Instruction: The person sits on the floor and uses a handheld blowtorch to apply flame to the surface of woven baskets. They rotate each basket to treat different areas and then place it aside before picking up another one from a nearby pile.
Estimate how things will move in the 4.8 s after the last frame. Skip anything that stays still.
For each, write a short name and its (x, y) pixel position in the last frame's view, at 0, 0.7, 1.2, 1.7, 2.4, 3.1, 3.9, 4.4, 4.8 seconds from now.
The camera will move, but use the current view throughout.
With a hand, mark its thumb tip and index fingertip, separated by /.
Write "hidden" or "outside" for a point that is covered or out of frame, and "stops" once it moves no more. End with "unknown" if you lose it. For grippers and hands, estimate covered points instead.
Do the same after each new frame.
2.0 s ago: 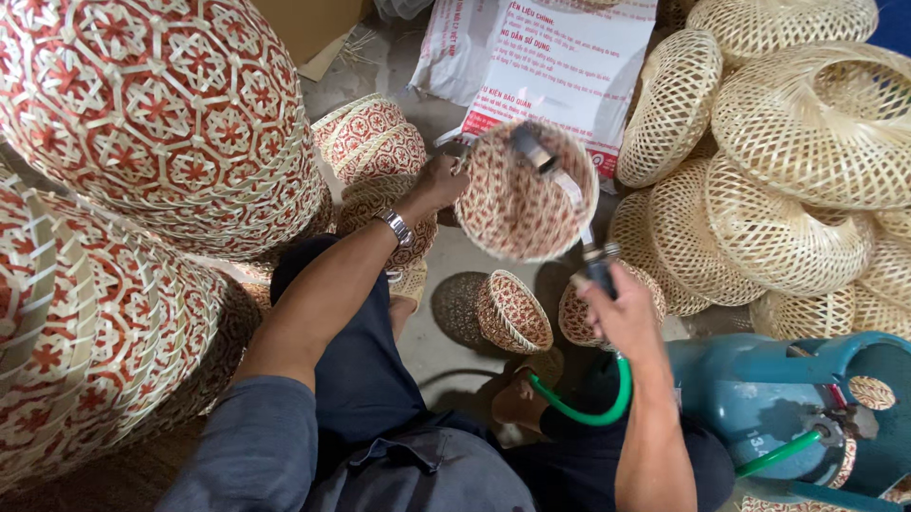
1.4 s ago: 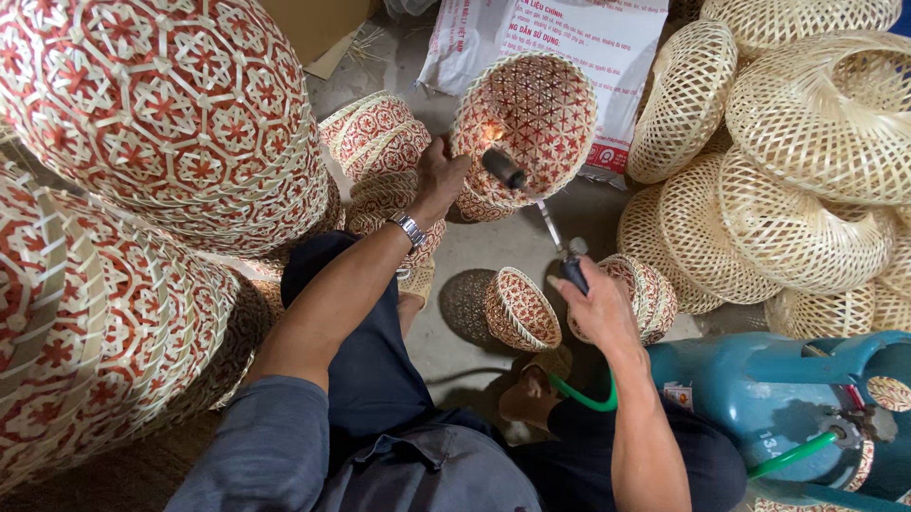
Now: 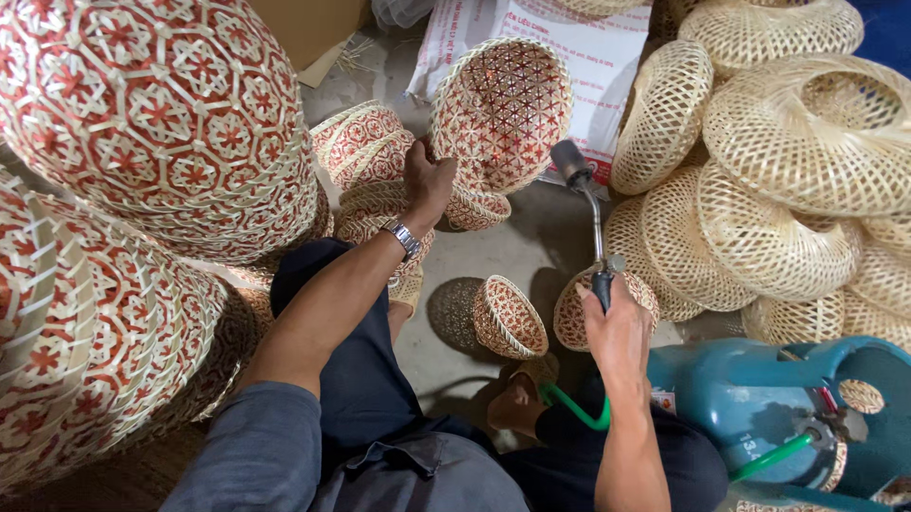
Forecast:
gas blowtorch with green hose: (596, 228) (567, 207) (622, 253) (575, 204) (601, 247) (690, 260) (681, 263) (676, 264) (661, 266)
red patterned woven basket: (501, 117) (510, 142) (511, 136) (531, 172) (519, 172) (546, 158) (113, 3) (157, 56) (157, 56)
left hand: (452, 160)/(439, 146) (457, 167)/(451, 154) (453, 157)/(451, 153) (468, 171)/(462, 169) (464, 172)/(459, 156) (504, 225)/(501, 194) (179, 106)/(243, 81) (300, 165)/(320, 185) (450, 219)/(441, 219)
right hand: (583, 291)/(598, 282) (563, 270)/(577, 257) (601, 313)/(606, 313) (569, 272)/(576, 257) (585, 300)/(594, 306) (659, 317)/(657, 320) unknown

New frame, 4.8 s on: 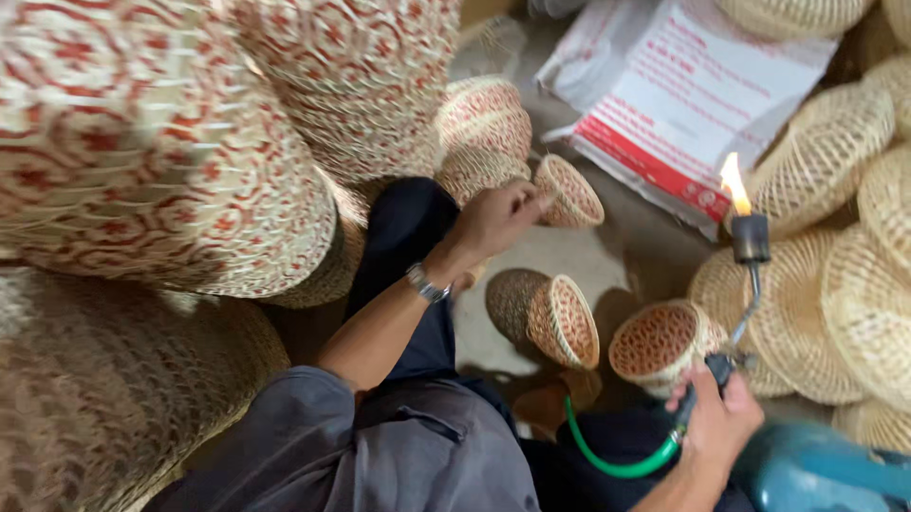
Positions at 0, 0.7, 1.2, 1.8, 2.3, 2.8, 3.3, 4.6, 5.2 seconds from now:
gas blowtorch with green hose: (744, 321) (724, 321) (721, 332) (670, 255) (702, 268) (698, 298) (748, 253) (647, 269) (648, 246)
red patterned woven basket: (564, 321) (552, 313) (575, 272) (647, 180) (635, 174) (636, 152) (657, 168) (622, 185) (638, 142)
left hand: (538, 214)/(526, 211) (550, 323)/(542, 324) (543, 280)/(548, 277) (589, 180)/(583, 160) (587, 170)/(576, 150) (579, 159)/(575, 133) (594, 196)/(596, 167) (564, 184)/(567, 174) (572, 157)/(574, 136)
right hand: (699, 366)/(700, 365) (679, 357)/(677, 361) (676, 366)/(680, 364) (643, 301)/(661, 289) (659, 306)/(669, 300) (654, 337)/(656, 335) (679, 277)/(683, 296) (627, 319)/(626, 321) (629, 293)/(629, 288)

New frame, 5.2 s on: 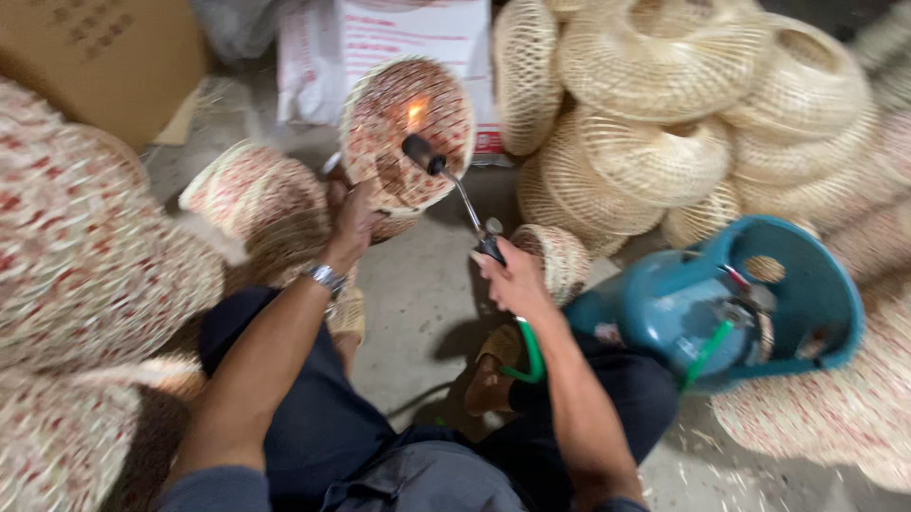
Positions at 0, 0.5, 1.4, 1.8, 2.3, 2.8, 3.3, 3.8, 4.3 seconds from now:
gas blowtorch with green hose: (473, 213) (477, 204) (499, 207) (511, 250) (522, 244) (493, 231) (543, 225) (507, 262) (493, 235)
red patterned woven basket: (408, 135) (416, 118) (408, 123) (396, 142) (394, 173) (413, 195) (444, 226) (431, 222) (426, 198)
left hand: (369, 176)/(362, 156) (378, 168)/(360, 143) (365, 166)/(363, 158) (345, 157)/(343, 169) (343, 154)/(335, 169) (369, 171)/(361, 170) (412, 241)/(401, 223) (407, 256)/(403, 236) (409, 250)/(406, 248)
right hand: (482, 261)/(482, 256) (479, 257)/(478, 253) (497, 258)/(498, 258) (522, 287)/(520, 294) (531, 279)/(530, 288) (502, 273)/(500, 280) (540, 272)/(537, 279) (520, 297)/(524, 305) (505, 268)/(509, 282)

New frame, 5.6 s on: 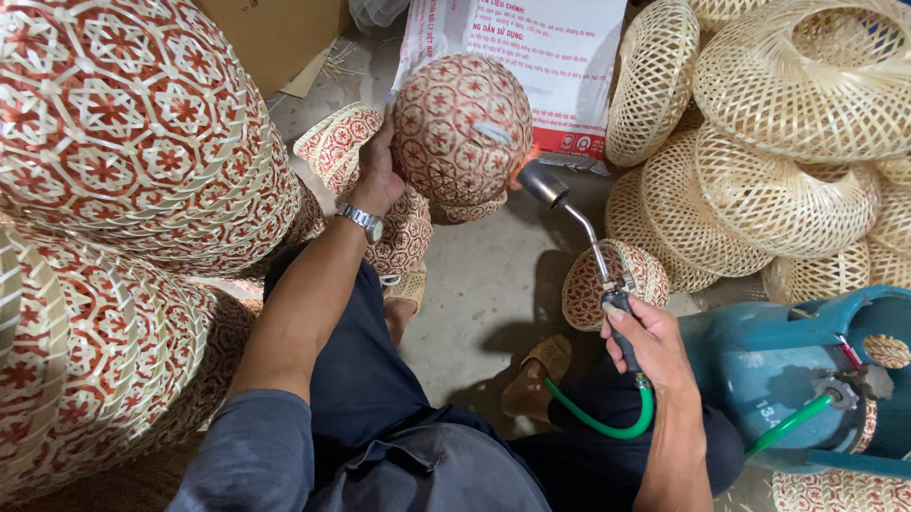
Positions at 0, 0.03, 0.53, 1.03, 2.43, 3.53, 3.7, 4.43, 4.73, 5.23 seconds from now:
gas blowtorch with green hose: (598, 256) (601, 251) (594, 257) (579, 247) (599, 258) (649, 256) (669, 266) (576, 250) (590, 255) (529, 235)
red patterned woven basket: (461, 128) (461, 130) (454, 132) (452, 123) (469, 143) (522, 248) (525, 266) stops
left hand: (386, 114)/(411, 112) (389, 114)/(407, 119) (385, 115)/(408, 111) (397, 120)/(419, 115) (401, 120)/(423, 116) (469, 252)/(482, 248) (481, 272)/(459, 271) (556, 281)/(572, 292) (573, 307)/(576, 303) (527, 274)/(528, 275)
right hand: (612, 308)/(603, 311) (613, 308)/(604, 310) (607, 301)/(598, 305) (585, 301)/(577, 304) (615, 307)/(606, 314) (633, 301)/(628, 303) (645, 308)/(640, 310) (553, 301)/(558, 284) (549, 315)/(570, 290) outside

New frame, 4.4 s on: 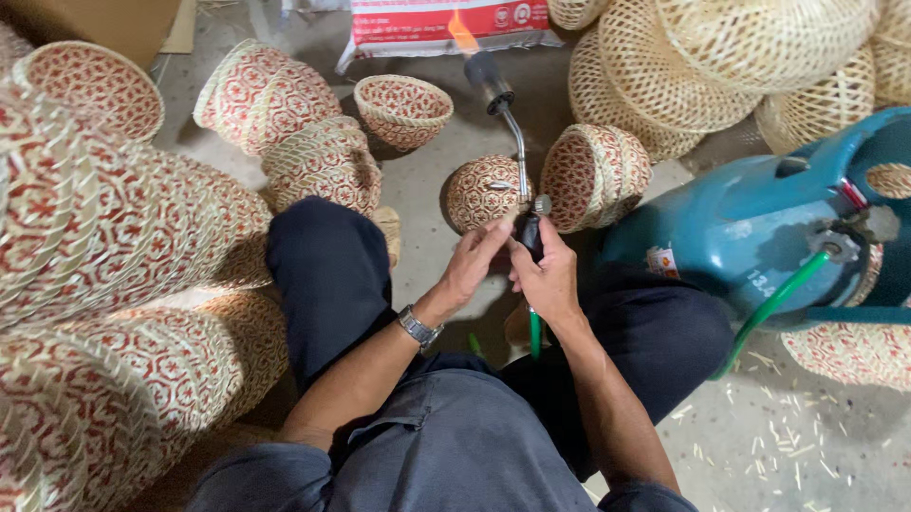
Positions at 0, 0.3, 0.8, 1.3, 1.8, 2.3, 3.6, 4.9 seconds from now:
gas blowtorch with green hose: (522, 178) (541, 177) (467, 175) (470, 180) (474, 176) (480, 177) (495, 181) (566, 147)
teal gas cylinder: (769, 232) (769, 232) (769, 232) (783, 229) (797, 270) (832, 348) (818, 376) (818, 376)
left hand: (506, 221)/(530, 227) (537, 242)/(541, 235) (476, 221)/(479, 219) (476, 222)/(482, 218) (480, 216)/(485, 214) (490, 215)/(493, 215) (510, 229)/(512, 226) (479, 202)/(479, 195)
right hand: (511, 243)/(514, 222) (514, 258)/(529, 224) outside outside outside outside (546, 315)/(587, 280) (558, 227)/(563, 218)

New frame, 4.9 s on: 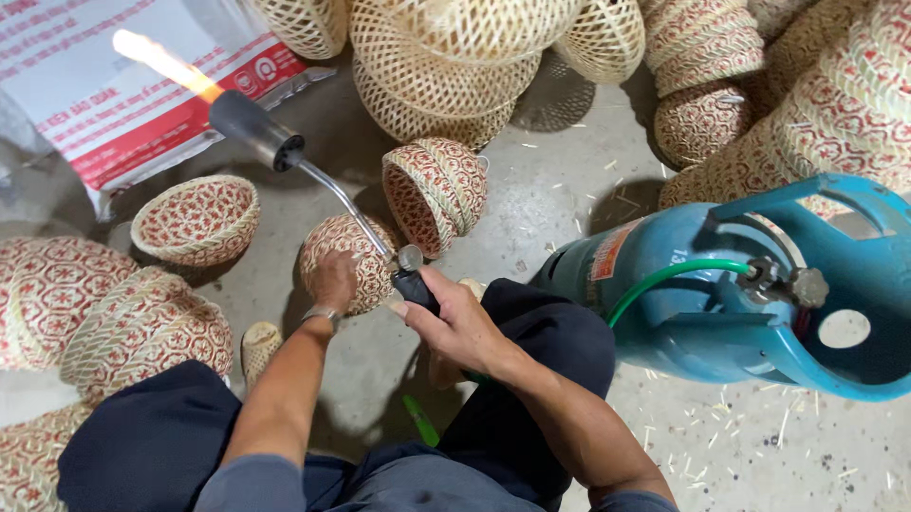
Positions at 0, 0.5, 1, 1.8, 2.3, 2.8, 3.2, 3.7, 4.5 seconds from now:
gas blowtorch with green hose: (363, 225) (420, 192) (488, 164) (455, 190) (383, 206) (318, 221) (333, 226) (348, 272) (340, 269)
red patterned woven basket: (350, 262) (429, 172) (530, 181) (534, 205) stops
red patterned woven basket: (417, 201) (417, 201) (417, 201) (387, 240) (313, 311) (290, 330) (163, 304) (96, 250) (95, 218)
nested red patterned woven baskets: (447, 186) (447, 186) (447, 186) (418, 224) (321, 305) (261, 350) (256, 445) stops
left hand: (352, 262)/(350, 254) (407, 193)/(404, 181) (531, 190)/(515, 157) (390, 221)/(387, 220) (298, 295)/(305, 278) (261, 313)/(276, 315) (182, 332)/(197, 307) outside outside
right hand: (398, 309)/(402, 292) (444, 305)/(445, 295) (490, 286)/(489, 250) (461, 283)/(469, 275) (373, 300)/(407, 283) (322, 305)/(360, 268) (360, 283)/(376, 284) (405, 313)/(421, 318) (393, 318)/(413, 325)

